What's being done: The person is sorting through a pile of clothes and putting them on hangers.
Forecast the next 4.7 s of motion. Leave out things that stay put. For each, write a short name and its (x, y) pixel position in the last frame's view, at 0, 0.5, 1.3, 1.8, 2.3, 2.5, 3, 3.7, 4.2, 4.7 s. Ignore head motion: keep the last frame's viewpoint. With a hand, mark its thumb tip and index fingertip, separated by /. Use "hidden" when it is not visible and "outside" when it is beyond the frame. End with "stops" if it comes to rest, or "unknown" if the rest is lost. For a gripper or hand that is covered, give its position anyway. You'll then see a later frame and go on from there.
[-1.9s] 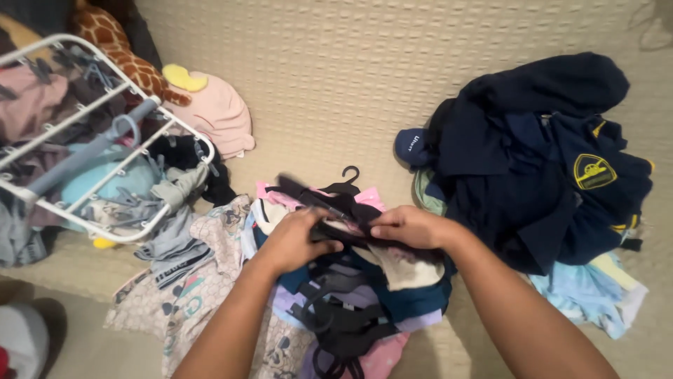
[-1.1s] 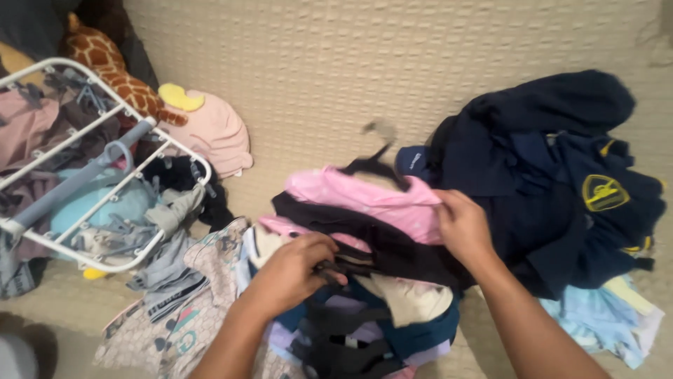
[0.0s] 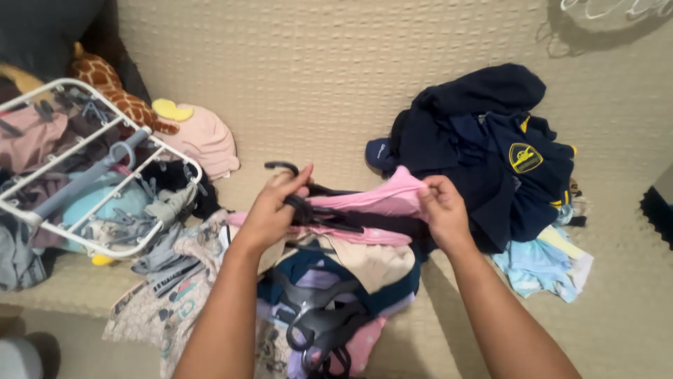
pink shirt: (373, 200) (377, 205) (376, 215) (374, 212) (353, 240) (354, 214) (347, 217) (335, 192) (340, 184) (321, 208)
black shirt: (389, 225) (392, 228) (391, 228) (390, 229) (374, 221) (390, 235) (353, 241) (317, 165) (390, 197) (385, 195)
black plastic hanger: (321, 191) (320, 194) (329, 194) (327, 196) (300, 164) (343, 185) (318, 244) (279, 140) (352, 144) (343, 126)
bunch of black hangers: (324, 218) (328, 220) (313, 219) (317, 222) (290, 215) (323, 220) (300, 231) (286, 181) (329, 171) (325, 182)
left hand: (298, 198)/(312, 166) (292, 206)/(311, 170) (292, 189)/(294, 167) (291, 193)/(291, 172) (251, 194)/(254, 166) (301, 186)/(284, 149) (292, 219)/(292, 183) (271, 158)/(255, 128) (300, 132)/(277, 100) (294, 121)/(271, 94)
right hand: (421, 197)/(421, 191) (406, 198)/(402, 196) (435, 214)/(428, 211) (424, 205)/(421, 209) (438, 214)/(437, 213) (400, 197)/(393, 180) (324, 205)/(318, 208) (357, 194)/(348, 194) (344, 206)/(333, 199) (399, 187)/(396, 188)

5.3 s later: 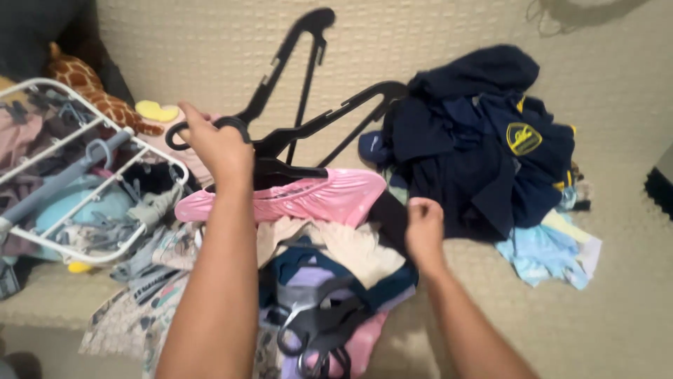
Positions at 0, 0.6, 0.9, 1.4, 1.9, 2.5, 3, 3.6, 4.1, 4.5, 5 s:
pink shirt: (300, 200) (300, 183) (323, 192) (336, 220) (357, 271) stops
black shirt: (387, 213) (291, 158) (269, 170) (333, 171) (302, 171) (296, 201) stops
black plastic hanger: (276, 84) (287, 63) (237, 63) (275, 35) (239, 40) outside (316, 102) (386, 200) (326, 209) (406, 263) (580, 378)
bunch of black hangers: (305, 137) (297, 112) (280, 107) (330, 74) (297, 57) (247, 95) (388, 215) (599, 183) (618, 149) (434, 264) outside
left hand: (220, 128)/(179, 101) (227, 107)/(184, 61) (193, 104)/(189, 96) (221, 61)/(185, 50) (187, 19)/(196, 12) outside (365, 167)/(356, 96) (392, 83)/(405, 91) (289, 77)/(324, 134) (381, 125)/(413, 170) (467, 327)/(500, 280)
right hand: (415, 201)/(418, 201) (352, 178)/(361, 155) (416, 166)/(415, 159) (275, 186)/(279, 177) (315, 176)/(327, 164) (328, 188)/(345, 159) (467, 223)/(466, 196) (611, 260)/(632, 224) (643, 241)/(640, 217) (501, 269)/(505, 219) outside/(641, 369)

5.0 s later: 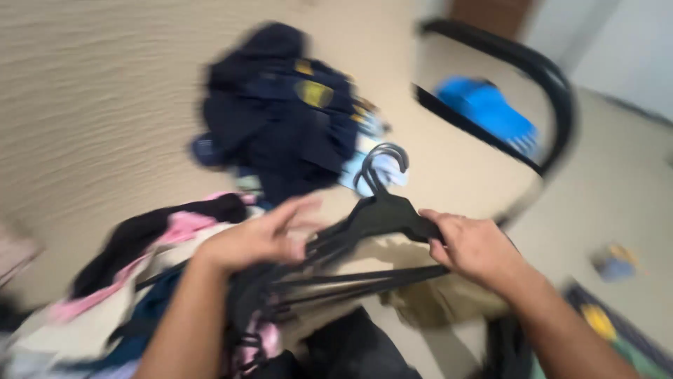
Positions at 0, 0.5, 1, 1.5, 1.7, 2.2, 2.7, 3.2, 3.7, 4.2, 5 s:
pink shirt: (173, 234) (173, 234) (173, 234) (173, 234) (173, 234) (173, 234) (173, 234) (155, 241) (159, 212) (129, 223) (129, 223)
black shirt: (137, 237) (137, 237) (137, 237) (137, 237) (137, 237) (137, 237) (137, 237) (137, 237) (148, 185) (170, 197) (170, 197)
black plastic hanger: (368, 237) (537, 343) (552, 297) (527, 297) (516, 302) (510, 298) (525, 272) hidden hidden hidden hidden
bunch of black hangers: (379, 237) (546, 349) (556, 303) (530, 304) (520, 308) (514, 305) (529, 275) hidden hidden hidden hidden
pair of black hangers: (159, 316) (159, 316) (159, 316) (159, 316) (159, 316) (159, 316) (159, 316) (159, 316) (120, 296) (61, 278) (145, 237)
cream shirt: (116, 311) (116, 311) (116, 311) (116, 311) (116, 311) (116, 311) (116, 311) (116, 311) (116, 311) (153, 250) (153, 233)
dark teal shirt: (147, 316) (147, 316) (147, 316) (147, 316) (147, 316) (147, 316) (147, 316) (147, 316) (147, 316) (173, 253) (181, 270)
lavender shirt: (170, 302) (170, 302) (170, 302) (170, 302) (170, 302) (170, 302) (170, 302) (170, 302) (170, 302) (170, 291) (195, 291)
left hand: (302, 251)/(319, 205) (472, 323)/(470, 312) (518, 332)/(512, 305) (455, 322)/(466, 305) (397, 334)/(394, 334) (386, 330)/(382, 331) (363, 330)/(368, 313) (106, 331)/(109, 295) (177, 354)/(179, 332) (125, 297)/(123, 270) (145, 223)/(138, 221)
right hand: (430, 246)/(422, 212) outside/(558, 373) (563, 324)/(585, 328) (544, 322)/(539, 318) (532, 317)/(550, 314) (521, 321)/(556, 308) (462, 252)/(476, 235) (183, 239)/(180, 188) (168, 162)/(174, 166) (190, 202)/(167, 184) (222, 212)/(216, 205)

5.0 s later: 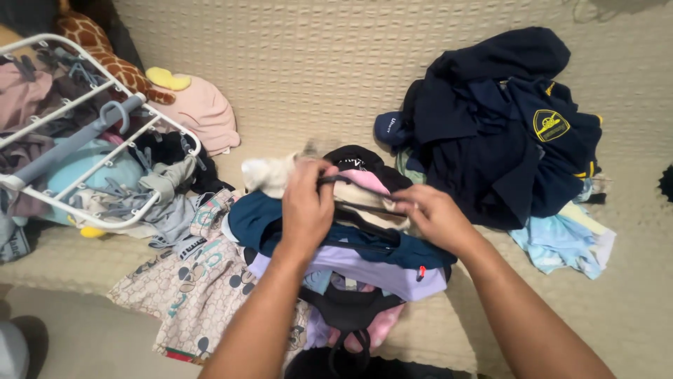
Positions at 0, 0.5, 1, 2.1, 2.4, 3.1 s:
pair of black hangers: (352, 200) (353, 162) (327, 107) (150, 307) (210, 317) (268, 282)
cream shirt: (342, 192) (332, 187) (319, 209) stops
dark teal shirt: (347, 237) (361, 209) (362, 203) (376, 217) stops
lavender shirt: (363, 272) (377, 264) (377, 264) (377, 264) (389, 266) (400, 226)
black plastic hanger: (347, 300) (347, 300) (347, 300) (356, 291) (358, 265) (323, 190)
left hand: (339, 179)/(332, 174) (288, 122)/(291, 112) (230, 111)/(227, 95) (185, 234)/(182, 208) (323, 328)/(334, 282) (291, 145)/(281, 147)
right hand: (401, 204)/(397, 195) (469, 185)/(460, 180) (471, 193)/(478, 187) (399, 297)/(369, 275) (402, 281)/(380, 258) (489, 189)/(477, 190)

